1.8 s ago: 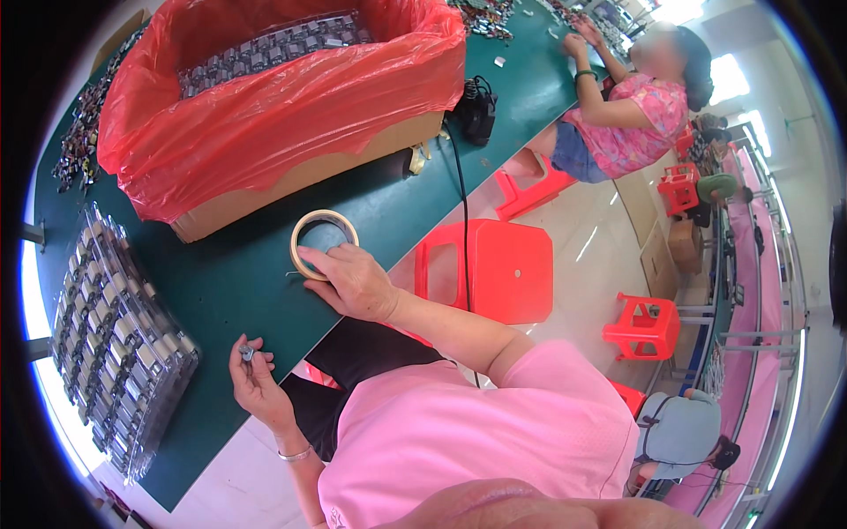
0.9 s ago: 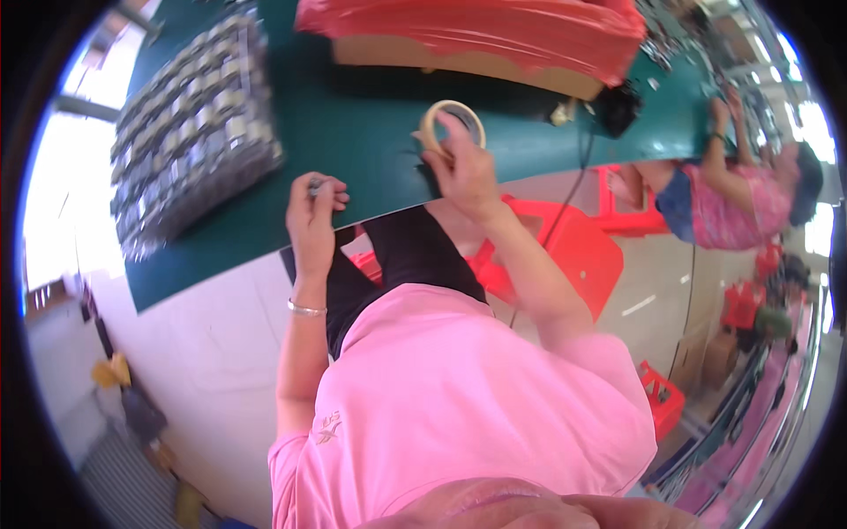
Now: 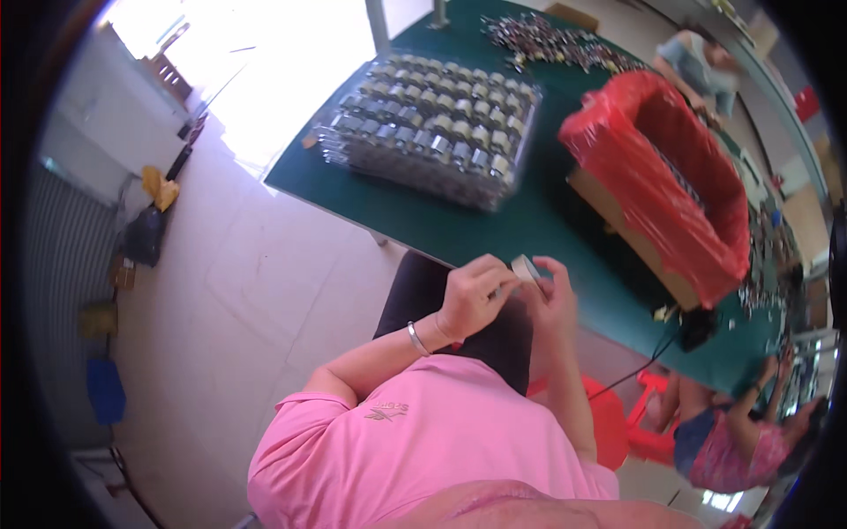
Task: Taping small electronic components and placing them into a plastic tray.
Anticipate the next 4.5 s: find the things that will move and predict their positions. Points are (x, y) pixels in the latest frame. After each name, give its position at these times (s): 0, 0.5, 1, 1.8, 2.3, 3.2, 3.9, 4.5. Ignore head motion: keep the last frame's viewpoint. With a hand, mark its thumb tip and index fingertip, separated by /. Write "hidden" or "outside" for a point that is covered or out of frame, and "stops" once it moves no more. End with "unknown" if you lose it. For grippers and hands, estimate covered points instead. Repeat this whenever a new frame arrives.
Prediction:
roll of beige masking tape: (528, 274) (511, 271) (525, 270) (501, 295) (503, 300) (504, 304) (505, 307) (505, 296)
small silver metal component: (475, 263) (459, 261) (445, 259) (481, 282) (487, 287) (491, 289) (493, 287) (490, 282)
left hand: (513, 280)/(514, 278) (507, 286)/(504, 285) (467, 258)/(469, 253) (477, 281)/(492, 272) (482, 285)/(494, 276) (483, 291)/(496, 280) (491, 291)/(500, 288) (490, 285)/(495, 278)
right hand: (526, 284)/(538, 261) (522, 282)/(526, 275) (526, 267)/(530, 272) (499, 288)/(513, 297) (497, 290)/(515, 299) (498, 293)/(514, 302) (498, 297)/(514, 305) (501, 295)/(511, 296)

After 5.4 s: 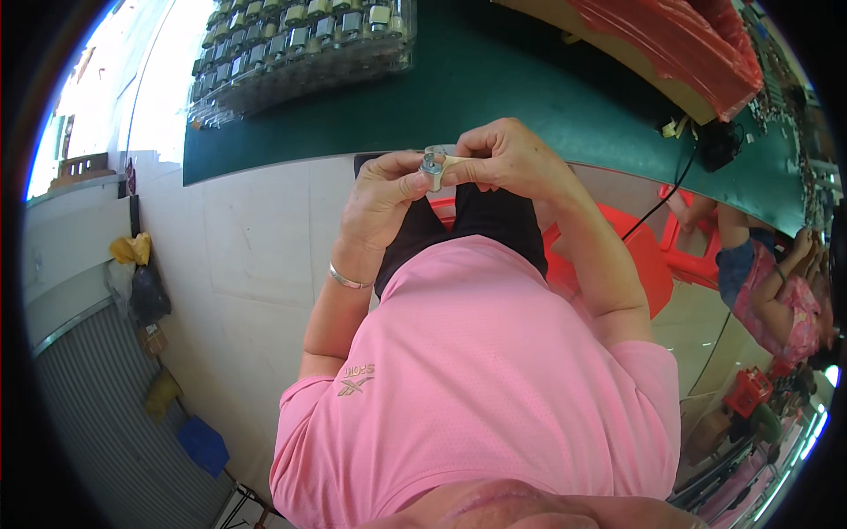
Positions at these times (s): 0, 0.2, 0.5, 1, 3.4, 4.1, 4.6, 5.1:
roll of beige masking tape: (451, 157) (449, 159) (449, 158) (449, 158) (506, 107) (482, 78) (463, 58) (496, 51)
small silver metal component: (433, 167) (431, 173) (432, 174) (429, 170) (457, 91) (431, 74) (411, 63) (435, 52)
left hand: (424, 177)/(430, 161) (422, 186)/(429, 168) (418, 180)/(429, 166) (414, 167)/(430, 160) (454, 91)/(465, 87) (427, 64)/(440, 60) (414, 67)/(430, 62) (418, 63)/(429, 56)
right hand: (443, 178)/(462, 179) (444, 181)/(463, 182) (445, 181)/(466, 184) (439, 178)/(467, 185) (670, 197)/(684, 193) (517, 219)/(507, 214) (433, 163)/(427, 156) (460, 133)/(449, 142)

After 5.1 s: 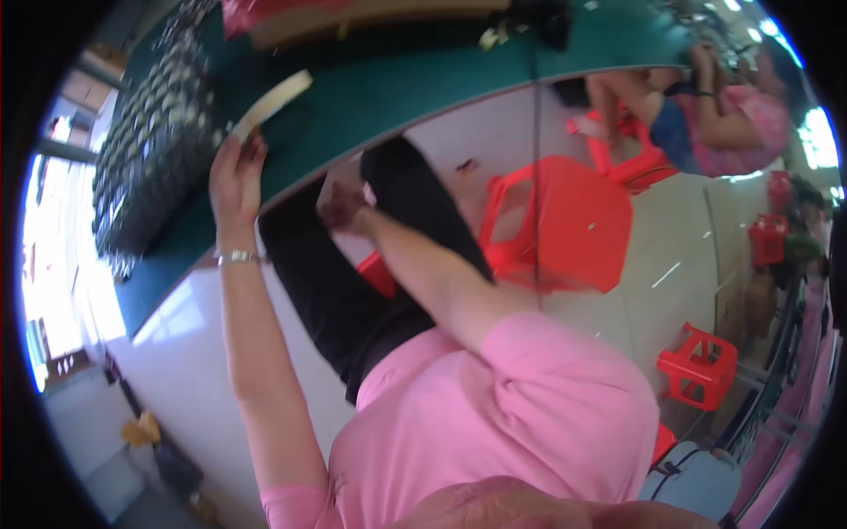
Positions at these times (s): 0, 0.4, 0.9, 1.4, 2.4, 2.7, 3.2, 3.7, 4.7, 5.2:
roll of beige masking tape: (278, 98) (249, 133) (268, 113) (280, 108) (319, 295) (329, 297) (334, 291) (327, 294) stops
small silver metal component: (232, 134) (215, 169) (228, 147) (248, 133) (308, 315) (316, 317) (320, 315) (319, 320) (309, 315) (311, 313)
left hand: (222, 151)/(231, 140) (219, 161)/(227, 150) (227, 151)/(241, 141) (242, 139)/(251, 128) (307, 320)/(311, 307) (318, 321)/(319, 308) (323, 318)/(322, 308) (318, 325)/(316, 310) (318, 319)/(308, 303) (314, 319)/(310, 303)
right hand: (326, 193)/(322, 207) (319, 199)/(300, 216) (319, 210)/(324, 215) (321, 212)/(315, 215) (331, 303)/(312, 272) (328, 322)/(339, 295) (329, 311)/(348, 301) (327, 317)/(348, 300) (324, 307)/(340, 295) (324, 307)/(342, 295)

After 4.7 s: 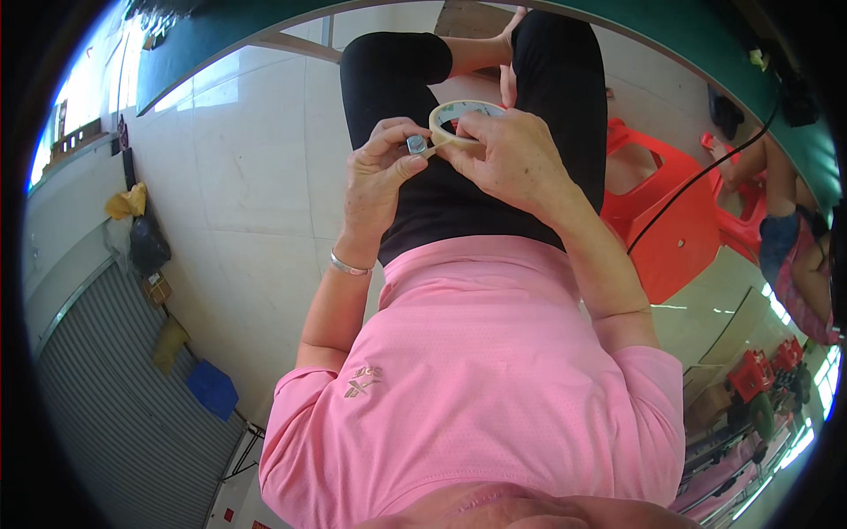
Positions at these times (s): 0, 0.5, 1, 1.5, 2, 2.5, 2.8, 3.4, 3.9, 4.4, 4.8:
roll of beige masking tape: (467, 126) (458, 131) (456, 131) (474, 132) (467, 132) (462, 138) (480, 126) (481, 118) (487, 108) (481, 108) (477, 118)
left hand: (426, 157)/(424, 130) (421, 153)/(424, 131) (417, 153)/(430, 138) (423, 154)/(425, 134) (419, 159)/(425, 140) (419, 165)/(428, 145) (431, 166)/(435, 136) (439, 169)/(437, 138) (438, 173)/(436, 136) (436, 167)/(419, 136) (426, 162)/(417, 133)
right hand: (447, 149)/(471, 145) (444, 148)/(471, 146) (434, 151)/(471, 150) (448, 154)/(478, 152) (456, 153)/(468, 151) (447, 160)/(480, 158) (445, 162)/(489, 154) (458, 159)/(482, 152) (450, 152)/(481, 152) (446, 156)/(473, 157) (445, 161)/(472, 158)

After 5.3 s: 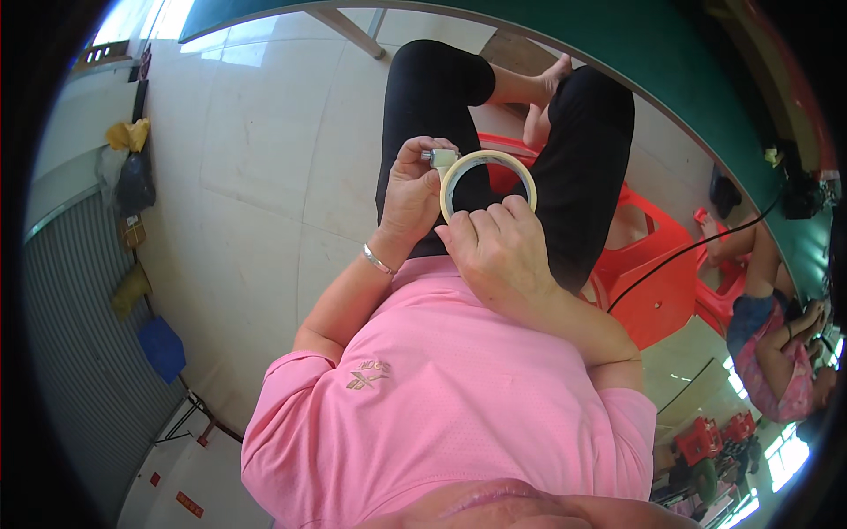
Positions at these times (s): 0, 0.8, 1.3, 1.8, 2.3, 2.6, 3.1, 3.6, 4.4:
roll of beige masking tape: (488, 190) (468, 199) (481, 194) (494, 176) (501, 168) (500, 163) (502, 170) (488, 187) (488, 190)
small silver metal component: (439, 157) (440, 157) (443, 160) (450, 162) (451, 170) (445, 180) (446, 187) (458, 186) (457, 187)
left hand: (442, 174)/(435, 146) (438, 169)/(435, 144) (440, 172)/(441, 146) (445, 171)/(452, 151) (443, 178)/(455, 160) (441, 186)/(457, 174) (443, 191)/(455, 179) (458, 199)/(463, 178) (460, 198)/(462, 184)
right hand: (465, 236)/(470, 232) (434, 247)/(456, 236) (449, 228)/(467, 223) (472, 202)/(494, 196) (472, 186)/(504, 188) (465, 189)/(503, 186) (464, 199)/(498, 188) (472, 197)/(486, 185) (472, 196)/(471, 192)

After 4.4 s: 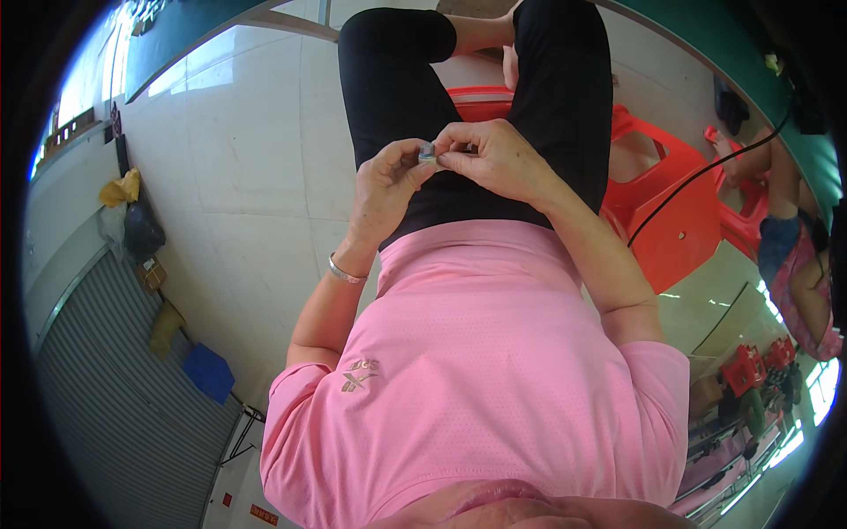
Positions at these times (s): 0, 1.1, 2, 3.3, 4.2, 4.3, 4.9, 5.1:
roll of beige masking tape: (461, 149) (465, 141) (484, 95) (473, 72) stops
small silver metal component: (427, 153) (418, 153) (359, 103) hidden hidden hidden hidden hidden
left hand: (433, 165)/(432, 149) (411, 151)/(433, 139) (373, 101)/(389, 104) unknown
right hand: (444, 160)/(443, 156) (465, 153)/(457, 131) (493, 108)/(491, 38) (482, 67)/(471, 28) (486, 67)/(474, 30) stops

